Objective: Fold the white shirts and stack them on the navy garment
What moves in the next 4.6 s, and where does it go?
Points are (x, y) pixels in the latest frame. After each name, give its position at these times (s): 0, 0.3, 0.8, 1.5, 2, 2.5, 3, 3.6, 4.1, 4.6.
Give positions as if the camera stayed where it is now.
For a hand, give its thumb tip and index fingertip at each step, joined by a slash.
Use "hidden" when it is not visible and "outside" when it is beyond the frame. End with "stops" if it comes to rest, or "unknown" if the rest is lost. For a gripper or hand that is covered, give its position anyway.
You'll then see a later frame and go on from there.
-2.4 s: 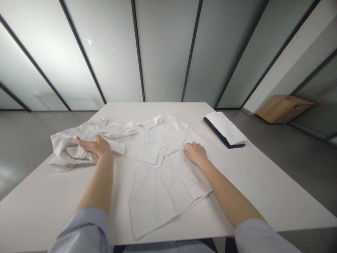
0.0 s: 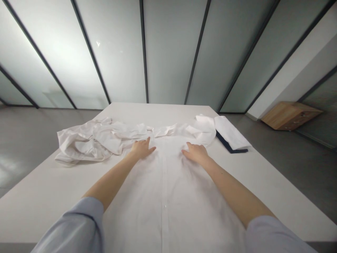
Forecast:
white long-sleeved shirt: (166, 180) (165, 176) (165, 172) (167, 165) stops
left hand: (155, 148)/(150, 138) (156, 139)/(156, 129) (160, 131)/(158, 125) (159, 142)/(156, 137) (155, 148)/(150, 140) (154, 148)/(150, 141) (155, 148)/(151, 141) (153, 147)/(152, 141) (166, 141)/(166, 135) (169, 137)/(172, 136)
right hand: (183, 150)/(186, 145) (174, 137)/(173, 128) (170, 128)/(172, 119) (177, 145)/(181, 139) (178, 146)/(181, 140) (208, 134)/(208, 132) unknown

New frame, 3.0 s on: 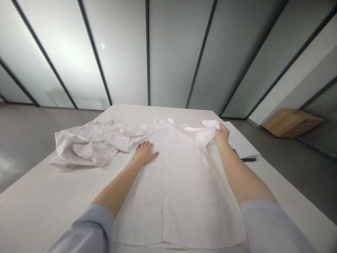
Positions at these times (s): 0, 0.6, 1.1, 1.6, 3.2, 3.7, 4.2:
white long-sleeved shirt: (170, 170) (167, 170) (169, 171) (169, 170) (170, 169) (170, 169) (171, 158)
left hand: (157, 153)/(153, 145) (156, 152)/(154, 145) (170, 146)/(170, 140) (173, 142)/(176, 141) (150, 145)/(149, 139) (166, 178)/(167, 161) (166, 161)/(167, 151)

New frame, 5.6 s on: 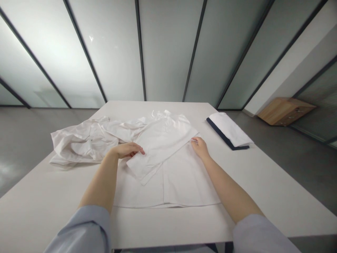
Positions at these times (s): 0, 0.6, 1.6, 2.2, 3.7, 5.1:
left hand: (141, 151)/(145, 149) (148, 144)/(149, 145) (152, 148)/(153, 144) (151, 147)/(153, 145) (157, 147)/(154, 130) (153, 150)/(153, 140)
right hand: (192, 141)/(190, 139) (192, 142)/(190, 140) (190, 143)/(188, 142) (190, 143)/(188, 142) (190, 142)/(188, 140) (181, 145)/(180, 145)

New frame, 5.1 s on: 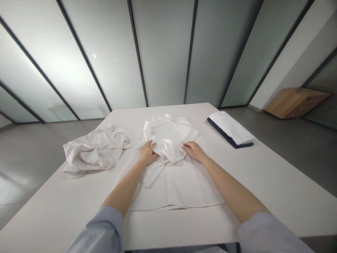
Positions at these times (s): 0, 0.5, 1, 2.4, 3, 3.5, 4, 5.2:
white long-sleeved shirt: (168, 156) (169, 157) (171, 155) (170, 159) (171, 167) (171, 178) stops
left hand: (156, 154)/(156, 144) (152, 152)/(148, 137) (149, 147)/(148, 142) (154, 146)/(147, 141) (158, 145)/(154, 138) (159, 153)/(154, 149) (156, 135)/(155, 131) (162, 139)/(160, 132)
right hand: (183, 147)/(182, 147) (191, 144)/(190, 141) (222, 151)/(221, 151) (188, 155)/(188, 148) (179, 143)/(179, 137) (180, 150)/(184, 149) unknown

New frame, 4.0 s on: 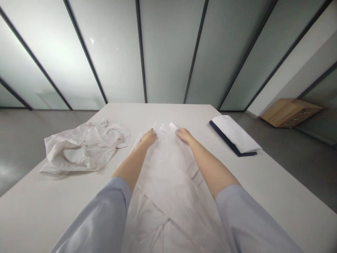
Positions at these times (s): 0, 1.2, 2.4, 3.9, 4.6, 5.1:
white long-sleeved shirt: (167, 186) (166, 185) (168, 153) (167, 146) (168, 139) (168, 139)
left hand: (154, 134)/(153, 130) (160, 140)/(159, 132) (166, 156)/(160, 150) (156, 154)/(151, 157) (170, 178)/(168, 160) (165, 166)/(165, 166)

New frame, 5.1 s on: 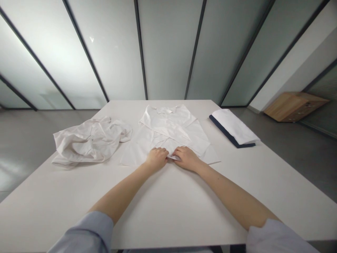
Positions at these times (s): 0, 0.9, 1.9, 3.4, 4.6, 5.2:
white long-sleeved shirt: (168, 132) (169, 128) (168, 141) (169, 133) (168, 138) (170, 145)
left hand: (166, 158)/(166, 158) (135, 147)/(141, 143) (128, 123)/(127, 119) (138, 139)/(134, 139) (166, 156)/(160, 155) (159, 146)/(158, 137)
right hand: (173, 160)/(172, 157) (205, 145)/(197, 139) (199, 114)/(198, 112) (175, 148)/(175, 141) (178, 143)/(179, 142) (185, 143)/(187, 137)

